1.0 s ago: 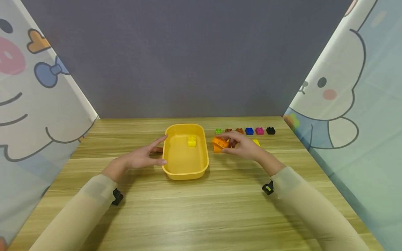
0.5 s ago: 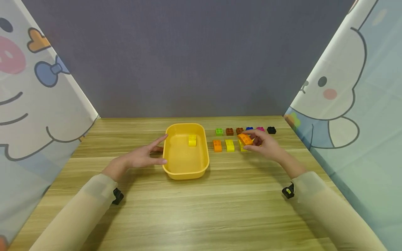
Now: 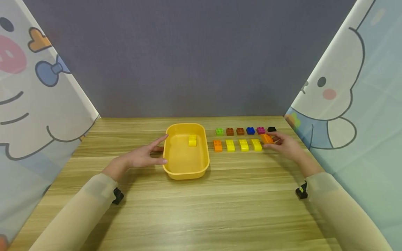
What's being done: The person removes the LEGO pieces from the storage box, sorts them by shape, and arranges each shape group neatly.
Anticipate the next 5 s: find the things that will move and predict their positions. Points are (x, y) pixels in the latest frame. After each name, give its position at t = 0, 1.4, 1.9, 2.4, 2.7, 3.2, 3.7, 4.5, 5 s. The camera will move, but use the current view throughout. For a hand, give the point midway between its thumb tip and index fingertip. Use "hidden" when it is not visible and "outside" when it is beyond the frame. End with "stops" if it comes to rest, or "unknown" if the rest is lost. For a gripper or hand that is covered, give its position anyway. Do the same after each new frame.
right hand: (268, 140) (273, 145) (271, 144) (271, 144) (272, 143) (271, 141) (239, 143) (191, 133) (189, 138)

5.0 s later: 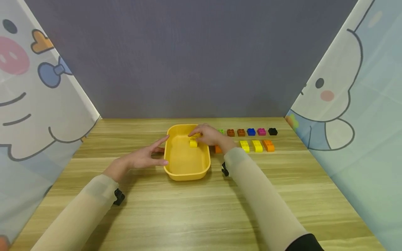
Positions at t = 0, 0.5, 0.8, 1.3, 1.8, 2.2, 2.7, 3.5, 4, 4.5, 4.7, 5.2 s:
yellow rectangular LEGO brick: (193, 142) (193, 145) (193, 145) (193, 145) (193, 146) (192, 146) (191, 143) (193, 134) (199, 134) (216, 137) (227, 138) (260, 137)
right hand: (190, 139) (190, 144) (190, 145) (189, 147) (189, 148) (189, 149) (187, 145) (190, 135) (198, 136) (216, 140) (228, 140) (263, 138)

